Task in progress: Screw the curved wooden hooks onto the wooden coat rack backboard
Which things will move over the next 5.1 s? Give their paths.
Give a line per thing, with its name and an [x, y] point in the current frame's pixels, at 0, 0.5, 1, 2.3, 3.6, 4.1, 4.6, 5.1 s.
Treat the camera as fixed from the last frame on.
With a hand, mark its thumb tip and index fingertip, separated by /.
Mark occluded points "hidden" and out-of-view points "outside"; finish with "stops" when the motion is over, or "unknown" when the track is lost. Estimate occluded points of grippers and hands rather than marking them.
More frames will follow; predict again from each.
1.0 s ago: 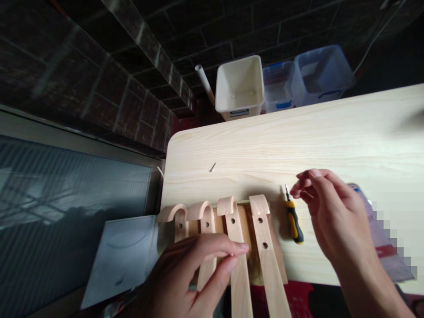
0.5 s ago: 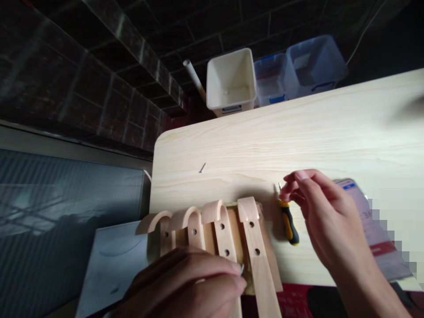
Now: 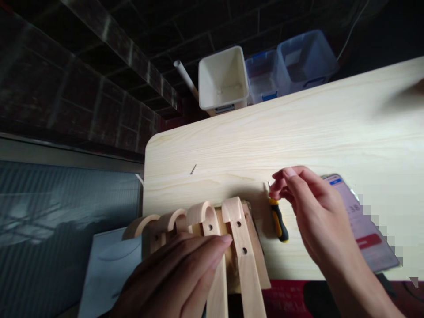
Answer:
small metal screw: hidden hidden [239, 226] hidden hidden hidden [242, 232] [246, 233]
left hand: [207, 255]/[227, 244] [216, 255]/[232, 244] [227, 240]/[236, 237] [233, 238]/[244, 235] [234, 240]/[244, 236] [233, 241]/[243, 240] [239, 238]/[243, 228] [246, 243]/[252, 224]
right hand: [287, 170]/[278, 185] [268, 188]/[266, 192] [255, 207]/[254, 202] [250, 240]/[239, 206] [252, 240]/[242, 205] [251, 242]/[241, 207] [278, 215]/[280, 214] [281, 224]/[285, 219]

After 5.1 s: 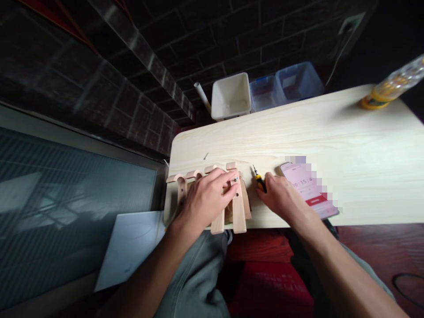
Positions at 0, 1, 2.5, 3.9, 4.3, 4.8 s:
yellow and black screwdriver: [260, 180] [249, 167] [253, 158] [232, 161] [233, 162] [237, 161]
left hand: [234, 184]/[238, 175] [231, 189]/[234, 187] [230, 186]/[234, 184] stops
right hand: [261, 188]/[265, 186] [230, 186]/[233, 184] [248, 164]/[253, 170] [225, 183]/[224, 182] [224, 184]/[222, 182] [228, 184]/[221, 174]

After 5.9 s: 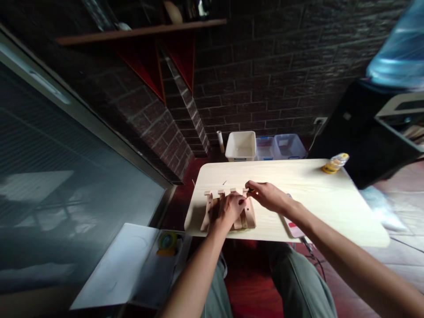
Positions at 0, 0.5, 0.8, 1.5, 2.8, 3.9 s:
left hand: [245, 200]/[246, 202] [244, 201]/[244, 205] [243, 201]/[243, 204] [244, 203]/[243, 199] [245, 209]/[245, 204] [245, 206]/[242, 209]

